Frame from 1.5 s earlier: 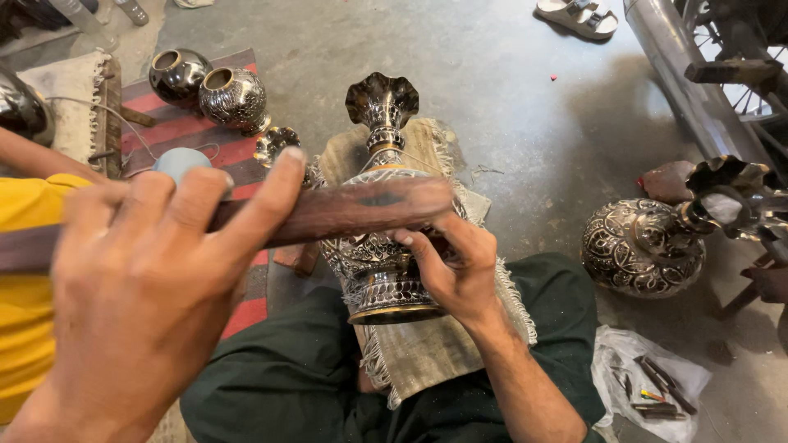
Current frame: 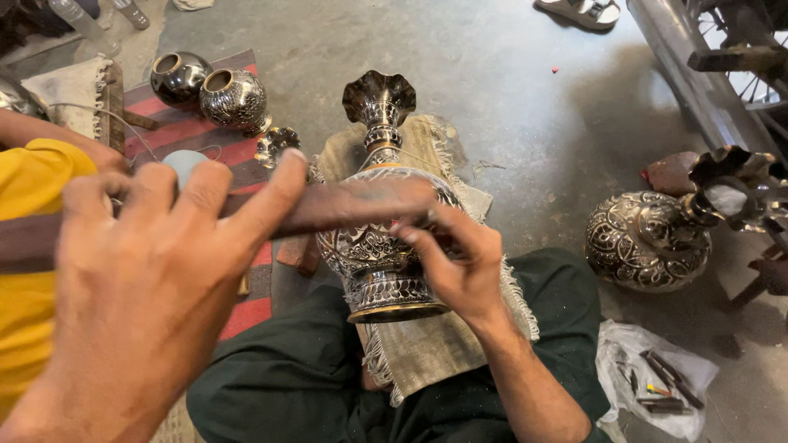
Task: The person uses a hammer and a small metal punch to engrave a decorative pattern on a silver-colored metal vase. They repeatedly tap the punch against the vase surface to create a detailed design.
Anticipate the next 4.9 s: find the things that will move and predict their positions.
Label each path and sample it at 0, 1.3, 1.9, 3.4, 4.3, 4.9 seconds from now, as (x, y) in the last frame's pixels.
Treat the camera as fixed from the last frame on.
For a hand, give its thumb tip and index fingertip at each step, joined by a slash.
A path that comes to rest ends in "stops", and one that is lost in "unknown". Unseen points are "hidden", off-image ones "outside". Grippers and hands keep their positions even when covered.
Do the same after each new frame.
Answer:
dark wooden mallet stick: (222, 221) (236, 224) (227, 223) (270, 218) (256, 210) (252, 210)
small metal punch: (412, 223) hidden hidden (427, 229) (425, 221) (426, 222)
left hand: (229, 237)/(285, 154) (256, 232)/(304, 159) (245, 233)/(289, 165) (273, 254)/(293, 154) (263, 229)/(301, 144) (270, 221)/(319, 151)

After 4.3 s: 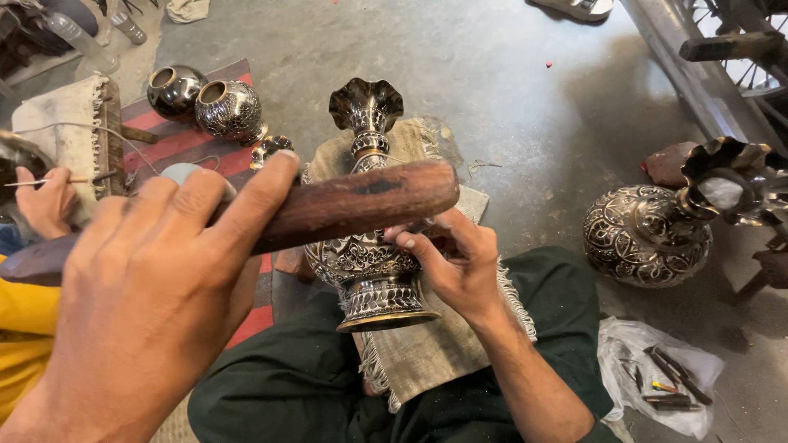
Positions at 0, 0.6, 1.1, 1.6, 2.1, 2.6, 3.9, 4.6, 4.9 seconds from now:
dark wooden mallet stick: (240, 226) (233, 227) (273, 217) (225, 226) (223, 216) (240, 282) hidden (337, 396) (334, 381)
small metal punch: (416, 226) (417, 227) (417, 228) (442, 218) (466, 209) (488, 201) (449, 303) (493, 275) (504, 197)
left hand: (248, 244)/(282, 158) (253, 236)/(298, 165) (262, 248)/(294, 157) (242, 231)/(284, 172) (258, 232)/(291, 158) (246, 321)/(222, 256) (400, 290)/(402, 284) (380, 313)/(377, 299) (349, 331)/(331, 310)
right hand: (404, 237)/(405, 218) (409, 236)/(411, 218) (400, 237)/(397, 225) (404, 239)/(399, 226) (400, 240)/(397, 222) (488, 203)/(486, 187) (443, 305)/(446, 302) (470, 286)/(465, 287) (506, 212)/(501, 203)

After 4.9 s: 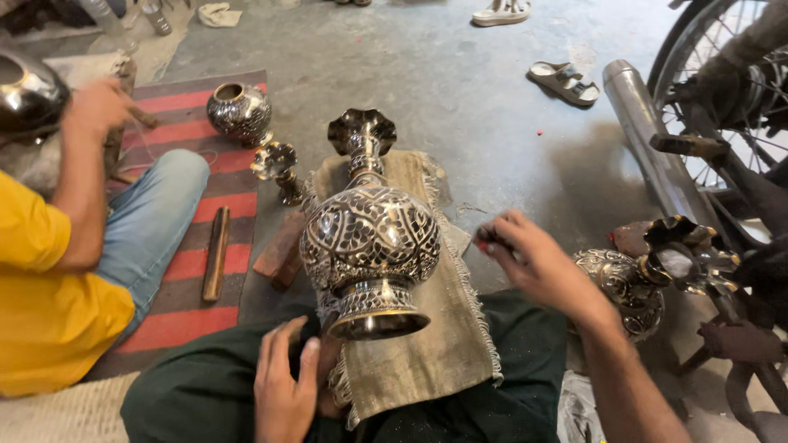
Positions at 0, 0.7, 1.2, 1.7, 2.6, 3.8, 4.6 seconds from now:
dark wooden mallet stick: (292, 391) (287, 374) (284, 352) (253, 292) (259, 306) (266, 300) (226, 305)
small metal punch: (486, 236) (347, 221) (350, 233) (344, 228) (349, 201) (334, 240) (340, 231)
left hand: (314, 344)/(300, 319) (317, 383)/(293, 352) (320, 367)/(286, 326) (276, 324)/(218, 254) (277, 342)/(233, 279) (277, 332)/(231, 274) (265, 323)/(197, 271)
right hand: (487, 250)/(483, 242) (349, 256)/(342, 231) (361, 258)/(340, 232) (362, 242)/(351, 234) (352, 220)/(360, 222) (351, 264)/(328, 243) (358, 255)/(338, 230)

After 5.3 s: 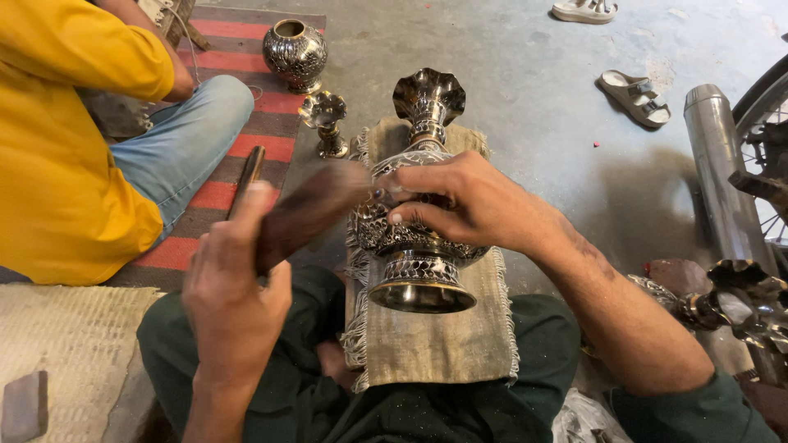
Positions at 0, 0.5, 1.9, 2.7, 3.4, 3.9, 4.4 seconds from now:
dark wooden mallet stick: (283, 234) (259, 238) (289, 234) (284, 254) (270, 240) (284, 226) (293, 230)
left hand: (280, 257)/(253, 187) (283, 261)/(262, 194) (285, 262)/(256, 192) (306, 285)/(264, 218) (283, 276)/(247, 208) (275, 257)/(269, 184) (272, 255)/(266, 189)

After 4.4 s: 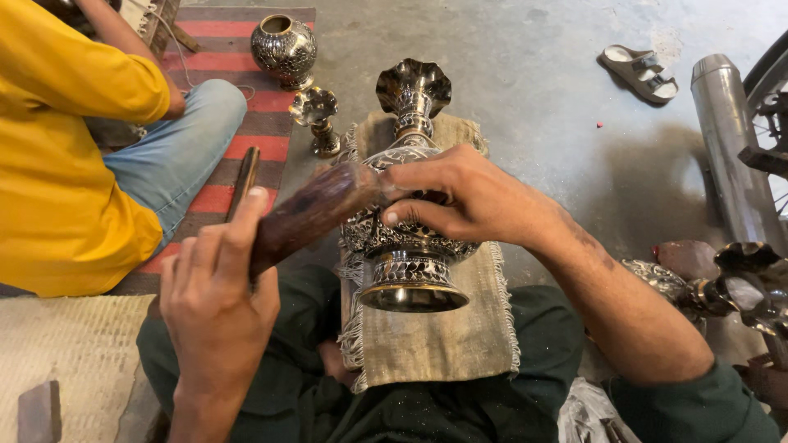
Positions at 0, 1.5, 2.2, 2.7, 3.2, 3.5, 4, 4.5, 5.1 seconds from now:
dark wooden mallet stick: (283, 234) (290, 230) (280, 211) (285, 169) (288, 155) (254, 156) (293, 160) (256, 157) (282, 150)
small metal punch: (383, 191) (386, 191) (448, 203) (435, 207) (436, 206) hidden hidden hidden (431, 206)
left hand: (265, 259)/(251, 194) (277, 263)/(251, 195) (279, 257)/(262, 164) (270, 208)/(328, 102) (255, 179)/(334, 103) (254, 175)/(330, 105) (275, 189)/(335, 97) (269, 182)/(331, 100) (258, 166)/(331, 97)
right hand: (391, 221)/(381, 203) (392, 218)/(381, 212) (438, 212)/(440, 184) (425, 215)/(432, 190) (418, 212)/(428, 195) (416, 216)/(424, 197) (415, 217)/(423, 200) (415, 218)/(418, 203) (416, 212)/(416, 199)

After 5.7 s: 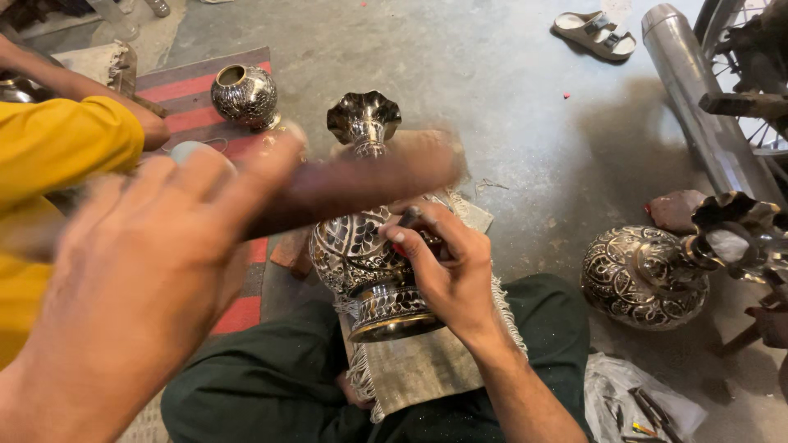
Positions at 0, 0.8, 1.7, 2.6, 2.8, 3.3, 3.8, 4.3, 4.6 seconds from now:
dark wooden mallet stick: (252, 207) (265, 251) (266, 254) (229, 258) (248, 248) (223, 250) (234, 238) (217, 238) (195, 240)
left hand: (234, 241)/(285, 144) (261, 303)/(258, 199) (247, 284)/(286, 196) (242, 261)/(274, 193) (235, 263)/(273, 194) (241, 254)/(274, 186) (248, 256)/(260, 178) (238, 244)/(274, 167) (215, 242)/(251, 178)
right hand: (398, 232)/(397, 212) (399, 238)/(398, 211) (400, 242)/(406, 222) (402, 243)/(400, 231) (398, 242)/(400, 235) (402, 241)/(397, 234) (401, 239)/(396, 233) (397, 236)/(390, 224) (400, 231)/(393, 211)

